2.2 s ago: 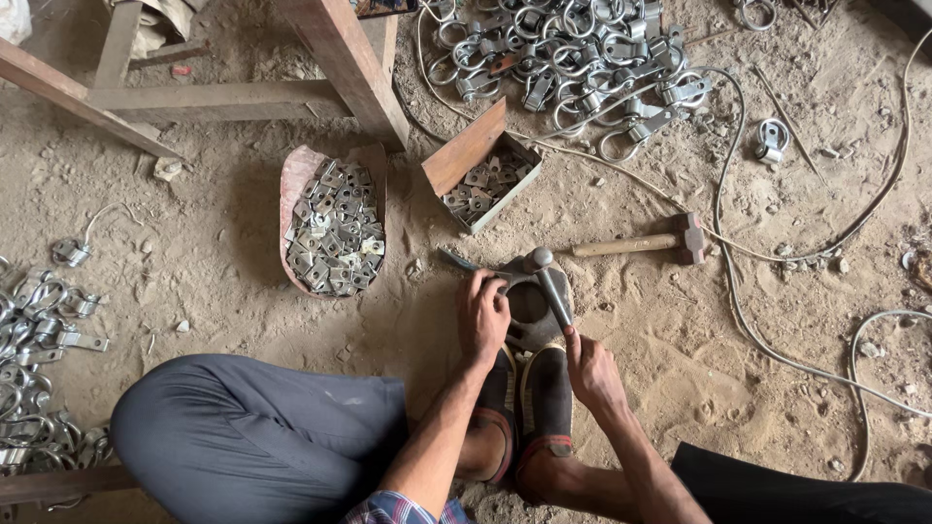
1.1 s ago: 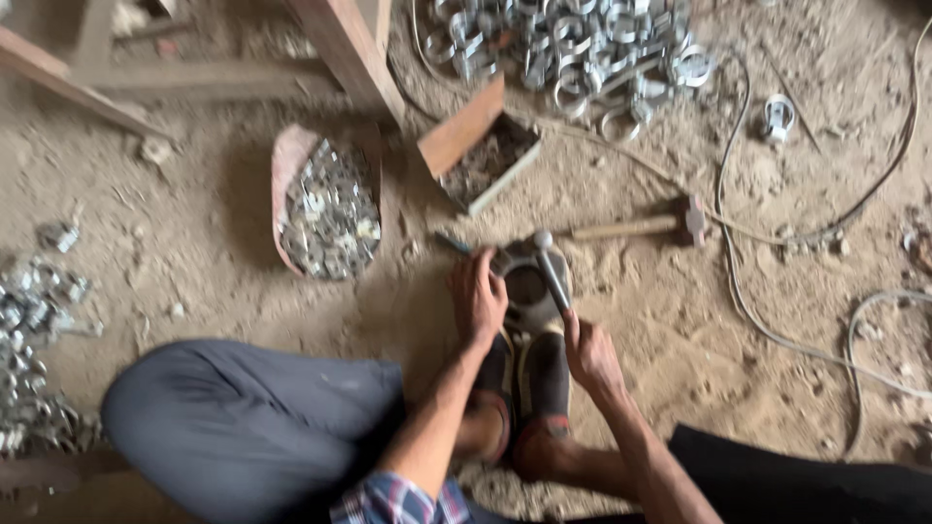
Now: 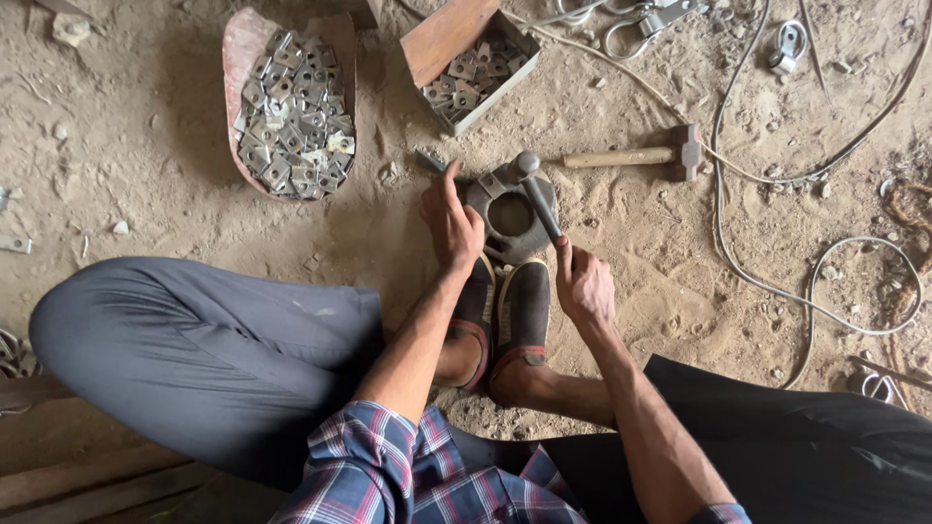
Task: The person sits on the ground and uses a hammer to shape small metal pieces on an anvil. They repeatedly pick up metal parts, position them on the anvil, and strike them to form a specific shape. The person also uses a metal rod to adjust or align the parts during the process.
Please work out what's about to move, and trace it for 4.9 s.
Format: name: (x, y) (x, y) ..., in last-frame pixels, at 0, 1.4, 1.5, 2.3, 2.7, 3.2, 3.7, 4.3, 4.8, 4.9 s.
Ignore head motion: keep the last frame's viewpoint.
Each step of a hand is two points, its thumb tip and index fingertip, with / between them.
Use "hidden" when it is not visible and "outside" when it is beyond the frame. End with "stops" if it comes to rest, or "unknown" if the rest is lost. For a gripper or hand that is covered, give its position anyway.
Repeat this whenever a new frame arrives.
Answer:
left hand: (465, 207)/(455, 163) (500, 200)/(481, 171) (497, 199)/(481, 176) (486, 197)/(474, 176) (485, 198)/(472, 174) (489, 194)/(475, 171) stops
right hand: (563, 241)/(565, 277) (562, 243)/(562, 267) (561, 245)/(560, 265) (556, 247)/(555, 250) (557, 241)/(553, 264) (559, 238)/(551, 274) stops

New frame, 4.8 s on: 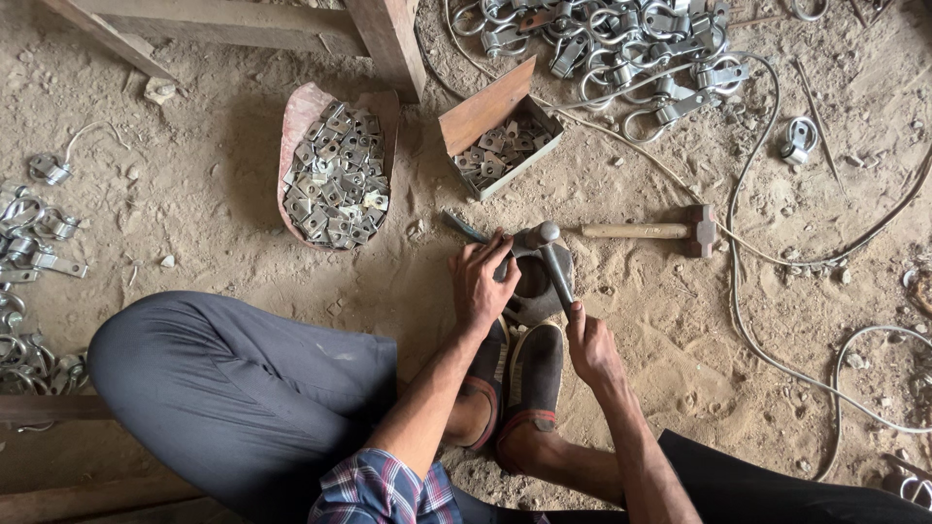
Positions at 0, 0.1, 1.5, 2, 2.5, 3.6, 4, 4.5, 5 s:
left hand: (515, 261)/(507, 240) (515, 261)/(507, 239) (508, 264)/(506, 241) (510, 262)/(505, 249) (508, 262)/(506, 244) (519, 265)/(499, 234) (519, 263)/(502, 234) (513, 266)/(495, 235) (529, 270)/(477, 213)

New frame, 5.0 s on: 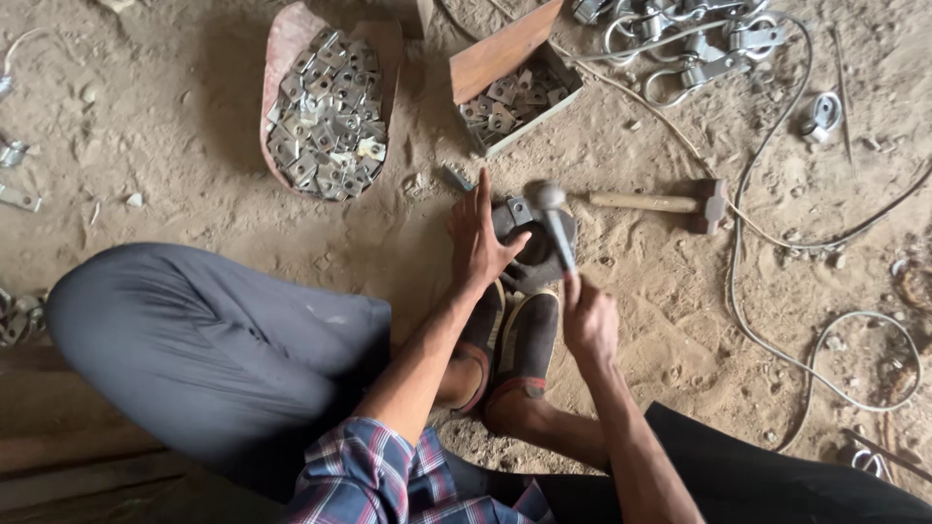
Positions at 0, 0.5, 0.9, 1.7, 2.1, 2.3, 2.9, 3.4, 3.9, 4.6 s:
small metal plate with hole: hidden hidden hidden hidden hidden hidden (290, 89) (455, 136) (530, 228) (550, 232)
left hand: (528, 240)/(480, 174) (517, 236)/(489, 179) (510, 225)/(499, 198) (420, 125)/(375, 87) (330, 127)/(288, 117) (326, 128)/(298, 118) (312, 108)/(305, 91) (451, 142)/(453, 131) (529, 230)/(523, 211) (550, 237)/(549, 228)
right hand: (568, 278)/(567, 304) (569, 276)/(569, 311) (574, 276)/(568, 319) (578, 281)/(568, 326) (578, 281)/(568, 321) (579, 283)/(569, 323) (580, 281)/(570, 323) (578, 278)/(568, 318) (580, 269)/(574, 312) (584, 267)/(577, 311)

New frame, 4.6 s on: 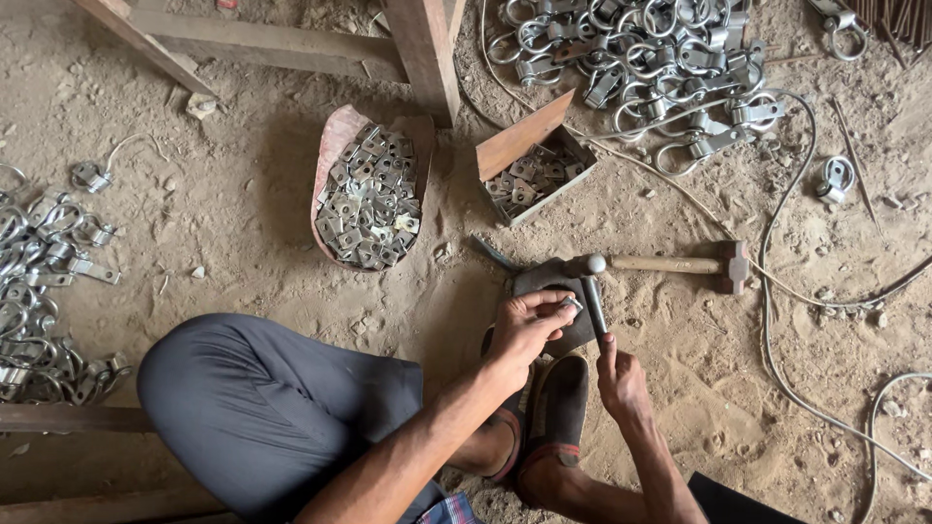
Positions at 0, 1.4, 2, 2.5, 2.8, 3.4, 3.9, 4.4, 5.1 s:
small metal plate with hole: (572, 304) (545, 295) (540, 291) (544, 297) (545, 298) (548, 301) stops
left hand: (572, 310)/(571, 300) (535, 319)/(537, 282) (541, 297)/(531, 279) (547, 293)/(549, 281) (549, 293)/(551, 279) (546, 293)/(550, 285) (550, 298)/(555, 291) stops

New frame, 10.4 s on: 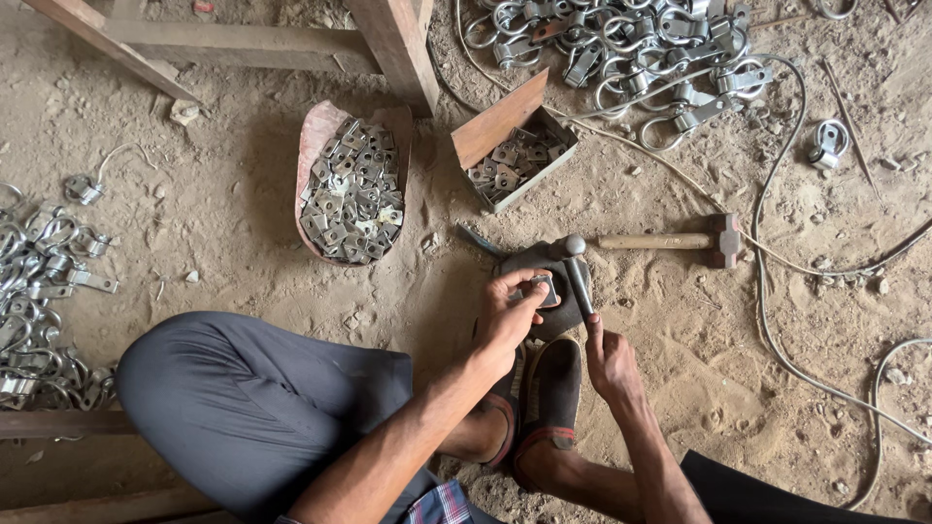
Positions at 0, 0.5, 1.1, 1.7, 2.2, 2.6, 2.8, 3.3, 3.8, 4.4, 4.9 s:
ball-peen hammer with metal handle: (580, 284) (582, 287) (578, 283) (577, 285) (580, 285) (581, 284) (580, 283) (586, 273) (562, 281) stops
small metal plate with hole: (546, 291) (545, 292) (531, 278) (530, 262) (533, 259) (534, 257) (533, 258) (533, 258) hidden hidden hidden
left hand: (546, 285)/(550, 278) (544, 287)/(543, 275) (545, 293)/(519, 267) (534, 277)/(523, 248) (541, 275)/(521, 246) (543, 274)/(520, 243) (532, 274)/(506, 239) (502, 271)/(492, 242) (506, 268)/(497, 239) (512, 266)/(518, 254) (514, 267)/(521, 255)
right hand: (595, 318)/(597, 362) (598, 320)/(601, 366) (593, 316)/(592, 359) (592, 317)/(594, 361) (595, 319)/(594, 359) (595, 315)/(595, 355) (594, 315)/(598, 346) (601, 307)/(599, 329) (579, 311)/(589, 332) (577, 316)/(587, 342) (578, 319)/(587, 340)

